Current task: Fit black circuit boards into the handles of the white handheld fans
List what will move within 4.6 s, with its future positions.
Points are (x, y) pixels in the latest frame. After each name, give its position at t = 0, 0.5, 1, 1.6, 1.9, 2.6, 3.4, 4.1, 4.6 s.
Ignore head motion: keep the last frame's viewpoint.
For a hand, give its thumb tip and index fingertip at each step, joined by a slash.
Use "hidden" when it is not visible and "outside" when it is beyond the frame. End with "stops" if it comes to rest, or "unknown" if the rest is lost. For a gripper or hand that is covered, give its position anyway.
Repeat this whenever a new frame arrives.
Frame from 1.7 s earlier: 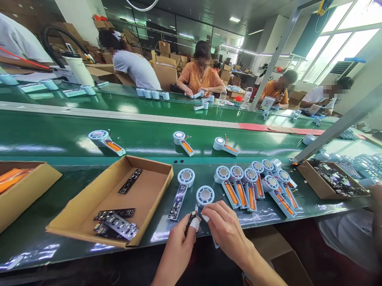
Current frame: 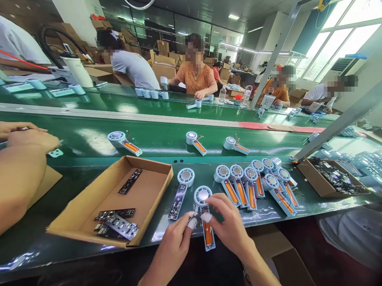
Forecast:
white handheld fan with orange battery: (205, 213) (204, 214) (204, 206) (204, 203) (205, 210) (203, 207) (204, 211) stops
black circuit board: (195, 216) (186, 221) (194, 211) (194, 216) (177, 230) (187, 220) (190, 218) (193, 215) (190, 217)
left hand: (191, 221)/(197, 220) (184, 225)/(189, 216) (190, 220)/(196, 216) (188, 227)/(193, 214) (187, 222)/(194, 214) (186, 223)/(194, 210) (187, 223)/(196, 210) (193, 230)/(202, 231) (181, 229)/(195, 207)
right hand: (208, 210)/(205, 203) (201, 211)/(194, 214) (201, 217)/(191, 216) (201, 213)/(198, 220) (201, 210)/(192, 210) (210, 230)/(197, 216) (201, 220)/(199, 209) (203, 223)/(193, 226) (203, 219)/(202, 222)

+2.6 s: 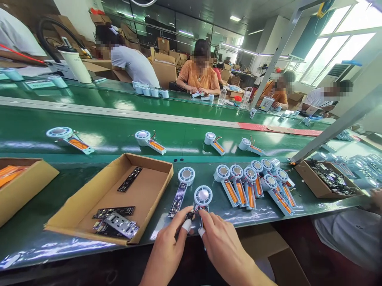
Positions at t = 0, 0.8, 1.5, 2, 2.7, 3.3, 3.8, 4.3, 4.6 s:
white handheld fan with orange battery: (204, 207) (205, 210) (204, 209) (205, 212) (204, 210) (204, 211) (206, 210) (206, 216) (202, 216)
black circuit board: (187, 218) (190, 217) (194, 214) (190, 216) (184, 222) (184, 227) (183, 232) (225, 242) (218, 250)
left hand: (187, 222)/(194, 209) (187, 222)/(196, 209) (194, 229)/(202, 230) (182, 227)/(196, 206) (182, 224)/(187, 208) (187, 228)/(195, 216) (191, 225)/(202, 215) (208, 223)/(207, 214) (202, 218)/(204, 209)
right hand: (210, 229)/(197, 215) (202, 219)/(199, 208) (203, 222)/(193, 225) (204, 218)/(202, 221) (205, 212)/(196, 213) (202, 212)/(194, 217) (200, 211)/(195, 213) (208, 217)/(210, 223) (206, 232)/(207, 227)

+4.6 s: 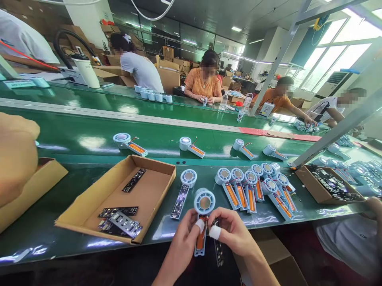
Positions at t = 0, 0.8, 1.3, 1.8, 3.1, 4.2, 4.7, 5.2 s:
white handheld fan with orange battery: (203, 217) (198, 216) (200, 215) (191, 213) (190, 215) (191, 214) stops
black circuit board: (218, 249) (207, 243) (211, 236) (210, 228) (204, 228) (203, 231) (200, 239) (201, 231)
left hand: (202, 218)/(205, 210) (194, 216)/(195, 206) (203, 225)/(200, 208) (192, 217)/(192, 209) (191, 211)/(197, 211) (191, 212)/(195, 205) (195, 214)/(197, 212) (192, 208)/(196, 209)
right hand: (207, 232)/(208, 227) (192, 258)/(205, 260) (207, 219)/(210, 243) (209, 228)/(207, 223) (216, 235)/(204, 215) (209, 241)/(202, 217) (209, 248)/(199, 224) (214, 241)/(202, 223)

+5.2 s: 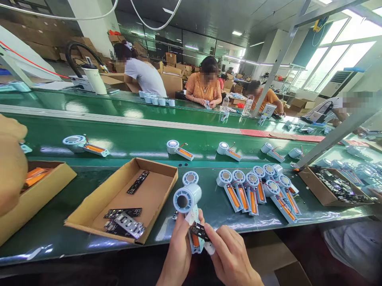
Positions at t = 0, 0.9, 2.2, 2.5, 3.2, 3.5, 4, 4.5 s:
white handheld fan with black circuit board: (189, 182) (189, 182) (189, 182) (189, 182) (189, 182) (189, 182) (189, 188) (187, 193)
white handheld fan with orange battery: (191, 213) (200, 216) (201, 210) (199, 204) (197, 207) (201, 203) (210, 191) (209, 192)
black circuit board: (202, 233) (214, 234) (208, 229) (205, 219) (203, 225) (205, 222) (212, 204) (211, 203)
left hand: (193, 209)/(197, 211) (195, 214)/(201, 207) (198, 215)/(198, 206) (194, 214)/(193, 200) (193, 212)/(195, 203) (199, 207)/(200, 201) (184, 202)/(187, 197) (185, 207)/(190, 196)
right hand: (215, 243)/(203, 224) (205, 244)/(213, 254) (209, 241)/(208, 218) (210, 230)/(208, 206) (197, 254)/(201, 206) (204, 241)/(204, 208) (221, 214)/(215, 201) (213, 214)/(210, 199)

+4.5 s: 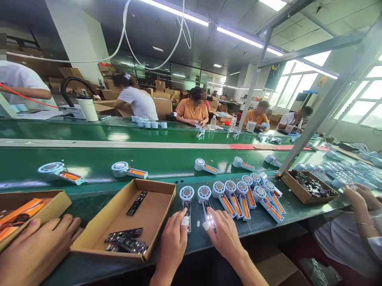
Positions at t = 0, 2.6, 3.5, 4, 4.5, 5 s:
white handheld fan with black circuit board: (186, 203) (228, 146) stops
white handheld fan with orange battery: (205, 203) (231, 141) stops
white handheld fan with orange battery: (128, 171) (187, 179) (197, 198) (194, 199) (194, 205) (196, 201)
white handheld fan with orange battery: (205, 166) (201, 181) (208, 196) stops
black circuit board: (137, 203) (137, 203) (145, 192) (177, 218) (176, 223) (179, 224)
left hand: (184, 219)/(188, 209) (96, 216)/(108, 213) (153, 189)/(151, 188) (182, 226)/(180, 217) (183, 220)/(185, 224) (184, 219)/(188, 221)
right hand: (210, 223)/(206, 209) (194, 196)/(196, 194) (205, 219)/(199, 219) (201, 219)/(199, 225) (200, 221)/(190, 221) (202, 219)/(190, 214)

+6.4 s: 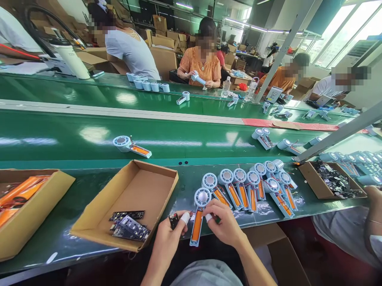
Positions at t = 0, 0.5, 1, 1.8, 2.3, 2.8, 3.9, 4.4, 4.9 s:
black circuit board: (175, 221) (177, 217) (179, 216) (185, 220) (190, 212) (192, 213) (187, 212) (186, 216) (182, 222)
left hand: (190, 213)/(191, 216) (191, 211)/(190, 223) (192, 209)/(188, 224) (189, 217)/(196, 216) (187, 217)/(196, 212) (188, 217)/(198, 214) (182, 222)/(187, 220) (188, 220)/(191, 214) (184, 222)/(190, 211)
right hand: (209, 216)/(201, 219) (197, 216)/(187, 214) (198, 216)/(190, 216) (199, 210)/(194, 213) (198, 210)/(194, 212) (198, 211)/(192, 213) (199, 211)/(189, 213) (200, 213)/(192, 216) (199, 211)/(193, 212)

